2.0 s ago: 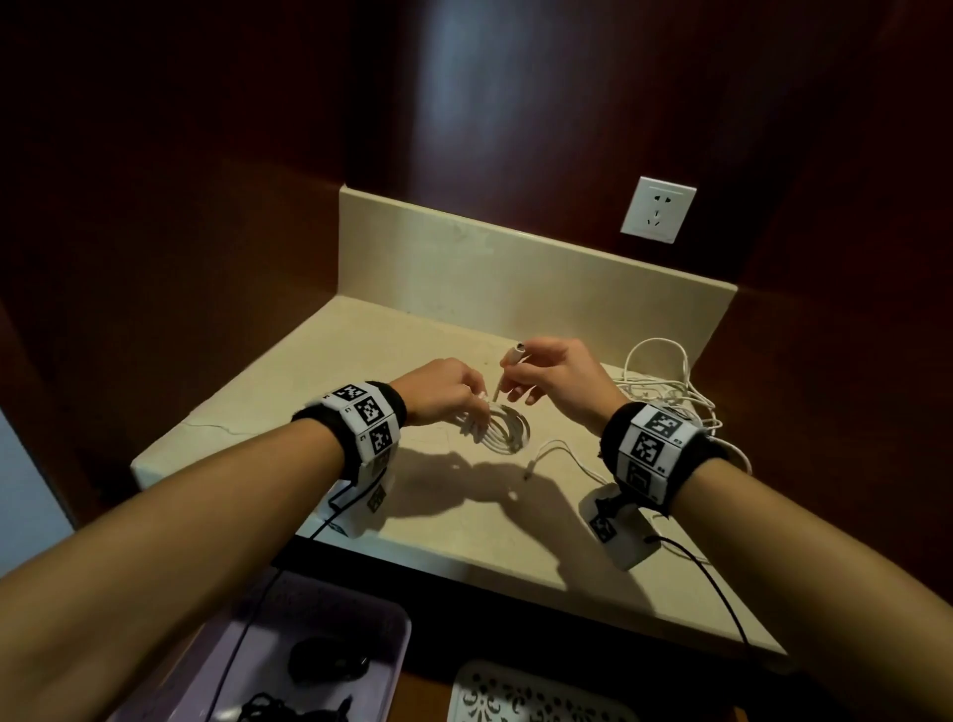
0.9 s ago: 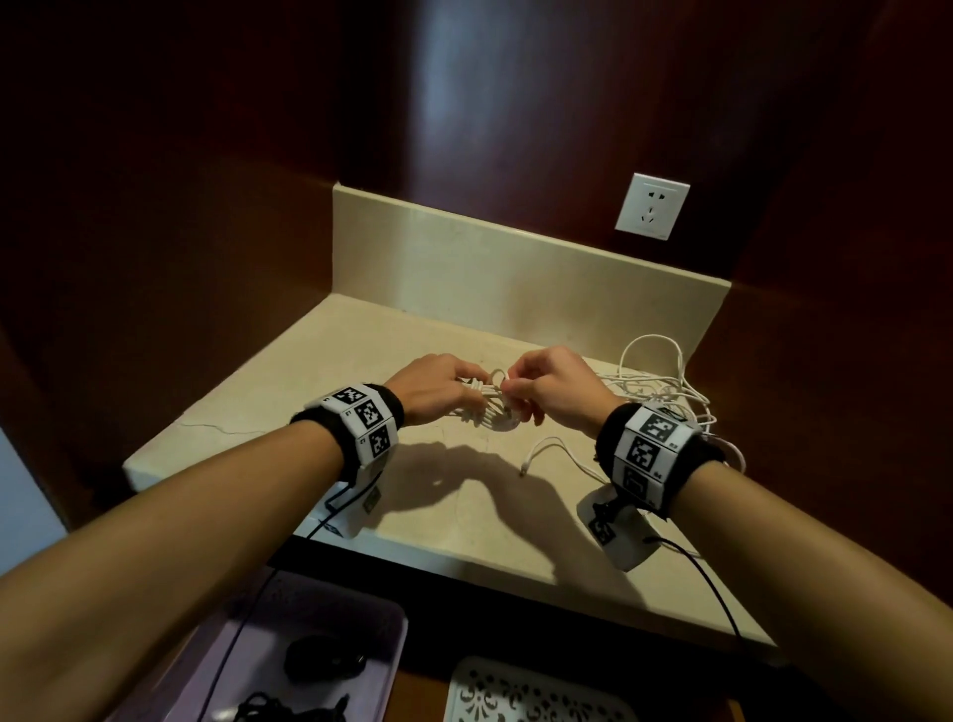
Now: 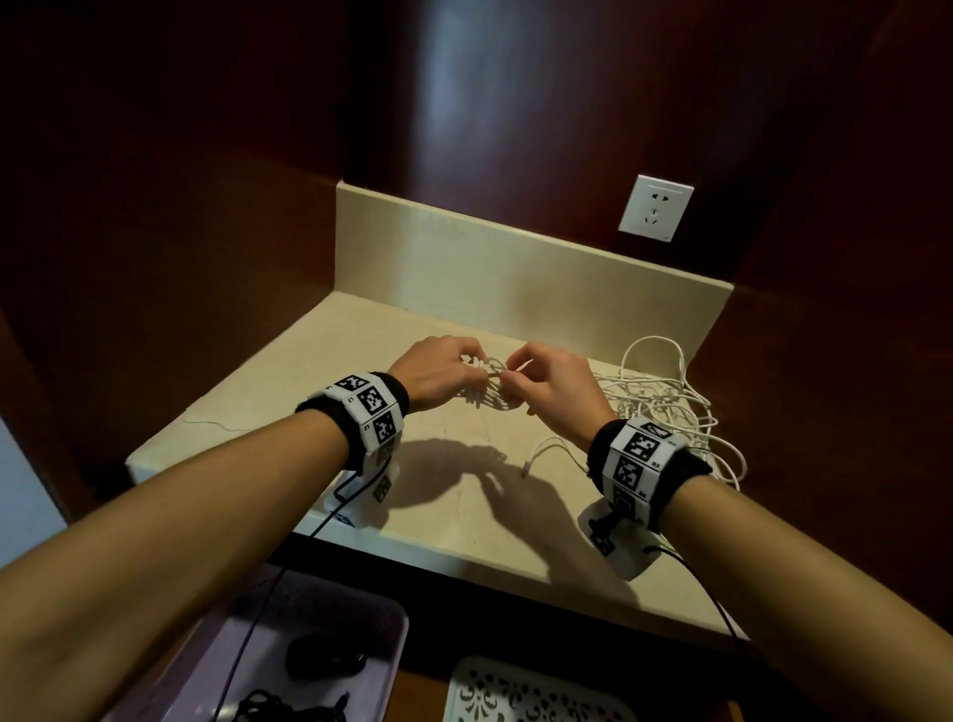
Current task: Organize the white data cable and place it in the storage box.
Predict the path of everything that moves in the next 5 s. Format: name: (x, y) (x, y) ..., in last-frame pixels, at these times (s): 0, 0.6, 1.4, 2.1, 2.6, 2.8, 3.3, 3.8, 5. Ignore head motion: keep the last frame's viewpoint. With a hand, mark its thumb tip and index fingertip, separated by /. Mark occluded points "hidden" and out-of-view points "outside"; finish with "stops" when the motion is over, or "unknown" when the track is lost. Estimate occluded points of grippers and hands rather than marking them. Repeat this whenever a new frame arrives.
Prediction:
coiled white data cable: (493, 384) (499, 383) (500, 401) (501, 395) (506, 393) (509, 403) (501, 437) (468, 469) (368, 567)
left hand: (486, 377)/(488, 372) (488, 374)/(493, 369) (492, 387)/(496, 388) (491, 394)/(496, 382) (499, 393)/(503, 372) (525, 377)/(507, 378) (507, 418)/(488, 408) (473, 443)/(458, 435) (350, 560)/(354, 518)
right hand: (503, 374)/(505, 376) (510, 374)/(512, 365) (513, 399)/(517, 389) (512, 382)/(509, 387) (508, 387)/(524, 390) (510, 393)/(530, 394) (503, 429)/(516, 429) (484, 477)/(486, 459) (389, 555)/(411, 552)

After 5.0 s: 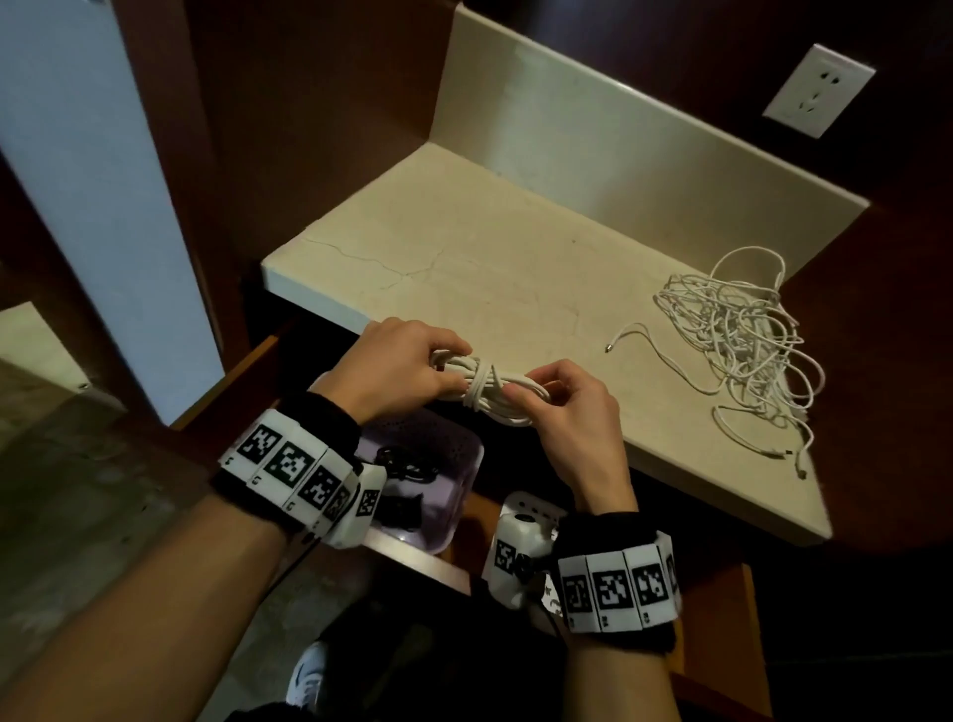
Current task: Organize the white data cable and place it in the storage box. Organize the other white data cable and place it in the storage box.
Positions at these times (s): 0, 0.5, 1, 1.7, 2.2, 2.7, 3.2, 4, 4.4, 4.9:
coiled white data cable: (482, 387) (444, 394) (420, 383) (384, 442) (368, 455) stops
long white data cable: (676, 369) (676, 369) (676, 369) (676, 369) (676, 369) (676, 369) (676, 369) (676, 369) (681, 352) (697, 321)
left hand: (472, 376)/(471, 346) (410, 381)/(412, 349) (385, 345)/(382, 324) (366, 328)/(350, 319) (367, 327)/(355, 314) (400, 316)/(396, 289) (554, 299)/(560, 262) (638, 305)/(630, 273) (648, 314)/(638, 287) (646, 321)/(674, 297)
right hand: (505, 380)/(522, 382) (437, 388)/(448, 382) (408, 377)/(422, 370) (400, 417)/(399, 423) (377, 428)/(380, 417) (446, 368)/(459, 355) (609, 356)/(625, 338) (700, 361)/(688, 338) (688, 369)/(678, 365) (692, 341)/(684, 341)

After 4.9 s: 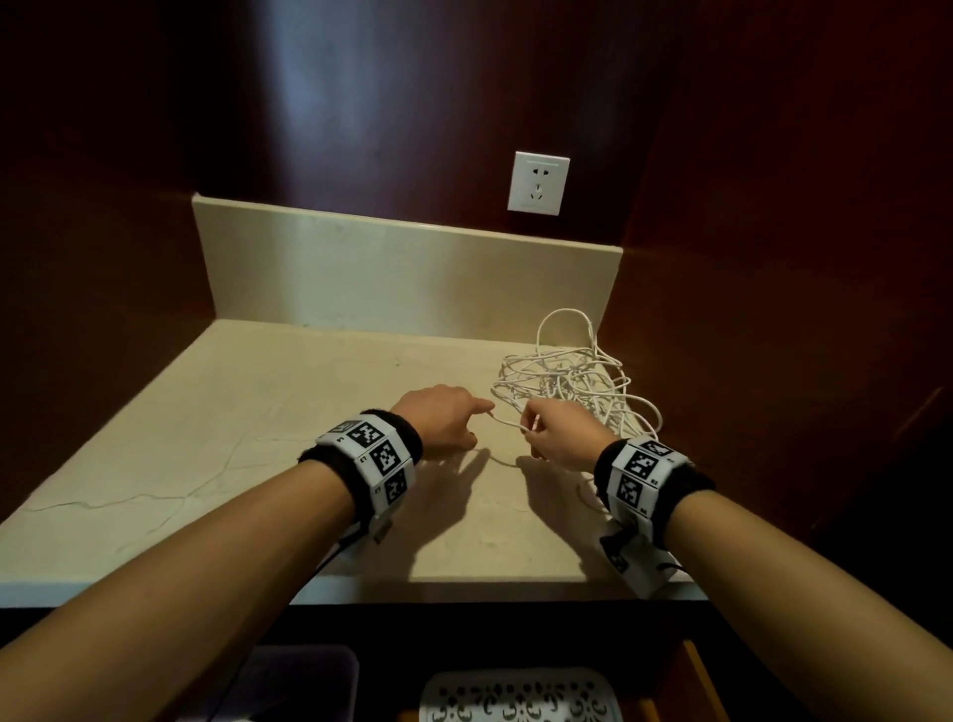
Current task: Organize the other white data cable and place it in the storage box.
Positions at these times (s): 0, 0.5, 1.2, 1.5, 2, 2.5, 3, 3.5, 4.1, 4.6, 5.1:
long white data cable: (511, 423) (495, 410) (467, 379) (467, 394) (436, 400) (473, 383) (455, 394) (463, 380) (440, 365) (448, 369) (417, 388)
left hand: (476, 432)/(495, 395) (457, 390)/(466, 398) (451, 383)/(462, 359) (459, 387)/(460, 389) (390, 376)/(393, 379) (464, 383)/(464, 371) (405, 365)/(412, 372) (454, 383)/(455, 376) (392, 367)/(392, 378) (435, 365)/(437, 375) (361, 379)/(368, 385)
right hand: (530, 430)/(523, 432) (515, 416)/(515, 425) (481, 386)/(481, 396) (477, 400)/(487, 416) (512, 423)/(512, 437) (505, 393)/(488, 397) (519, 412)/(518, 424) (495, 381)/(486, 387) (515, 393)/(520, 412) (471, 374)/(470, 384) (485, 381)/(494, 400)

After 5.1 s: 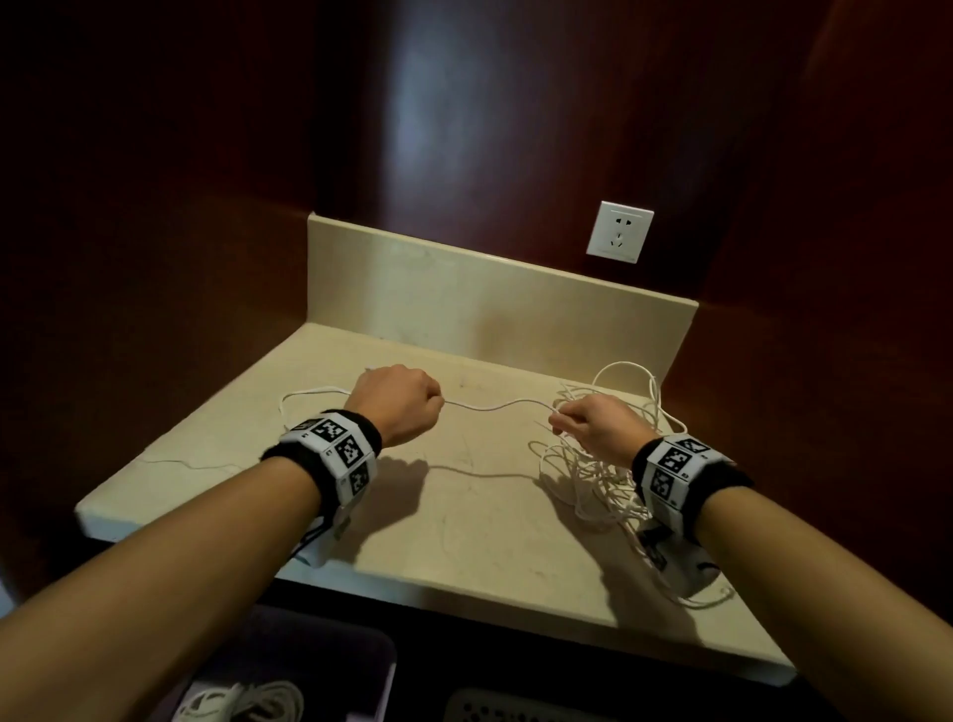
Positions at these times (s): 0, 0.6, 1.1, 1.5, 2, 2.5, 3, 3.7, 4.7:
long white data cable: (488, 406) (505, 407) (501, 403) (515, 392) (516, 406) (494, 394) (503, 445) (459, 445) (454, 418)
left hand: (436, 391)/(439, 398) (485, 388)/(486, 394) (470, 391)/(483, 379) (492, 389)/(490, 392) (488, 402)/(501, 393) (461, 391)/(463, 390) (491, 429)/(492, 434) (442, 421)/(446, 425) (419, 410)/(432, 403)
right hand: (551, 411)/(555, 431) (516, 420)/(520, 429) (535, 400)/(534, 415) (542, 412)/(547, 430) (552, 408)/(544, 417) (544, 405)/(539, 426) (520, 444)/(515, 457) (488, 457)/(470, 464) (492, 448)/(483, 481)

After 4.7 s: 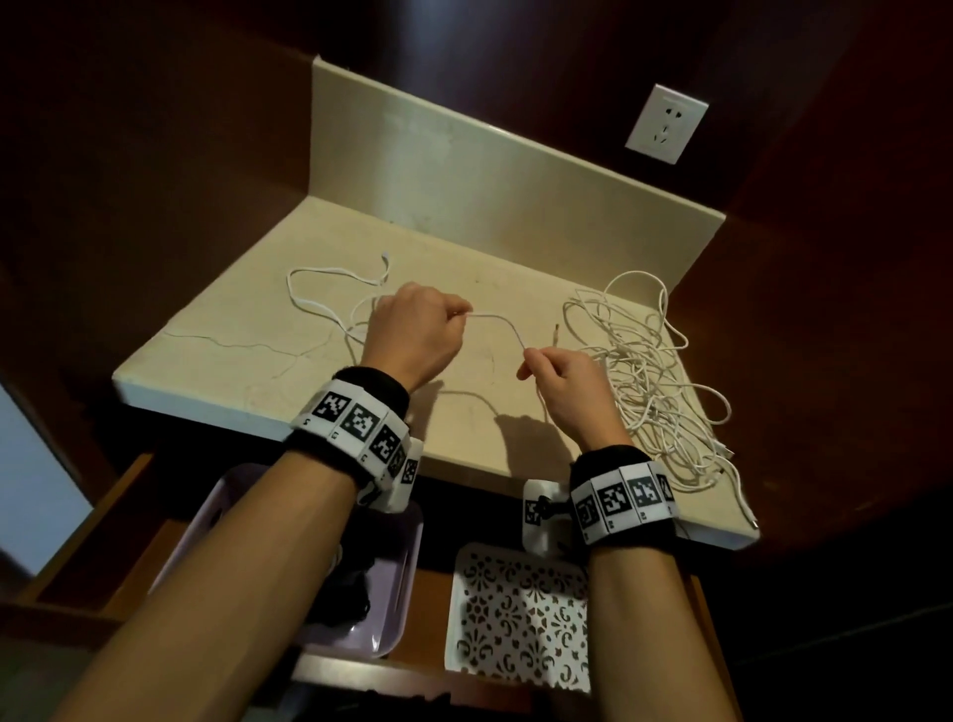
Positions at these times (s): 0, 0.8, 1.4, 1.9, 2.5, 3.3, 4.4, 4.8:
long white data cable: (494, 316) (505, 318) (515, 323) (533, 319) (531, 313) (538, 295) (519, 272) (512, 276)
left hand: (462, 305)/(471, 299) (481, 307)/(493, 277) (502, 312)/(494, 309) (529, 305)/(525, 307) (515, 284)/(515, 289) (507, 274)/(529, 276) (509, 291)/(494, 322) (496, 280)/(491, 312)
right hand: (529, 347)/(517, 377) (526, 352)/(517, 371) (535, 339)/(525, 354) (549, 323)/(540, 341) (553, 325)/(547, 339) (544, 318)/(543, 318) (569, 303)/(561, 303) (510, 313)/(514, 273)

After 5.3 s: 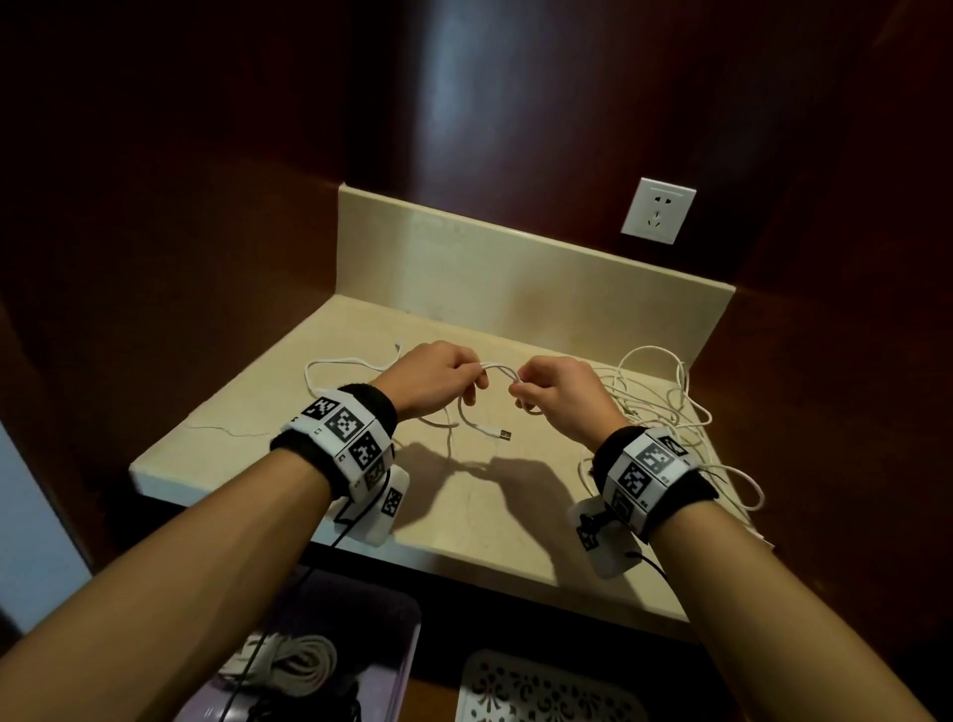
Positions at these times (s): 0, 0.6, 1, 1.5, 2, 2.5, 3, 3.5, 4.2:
long white data cable: (494, 369) (485, 379) (481, 375) (492, 379) (500, 382) (513, 386) (510, 391) (504, 400) (503, 395)
left hand: (479, 365)/(487, 389) (468, 347)/(479, 368) (462, 343)/(474, 362) (478, 344)/(487, 364) (482, 360)/(495, 371) (522, 431)/(519, 373) (489, 437)/(494, 388) (478, 407)/(470, 410) (474, 387)/(478, 385)
right hand: (510, 387)/(513, 392) (480, 392)/(462, 388) (481, 392)/(490, 411) (493, 414)/(498, 418) (496, 413)/(515, 425) (517, 399)/(531, 408) (513, 398)/(529, 413) (520, 402)/(525, 410) (510, 399)/(509, 422)

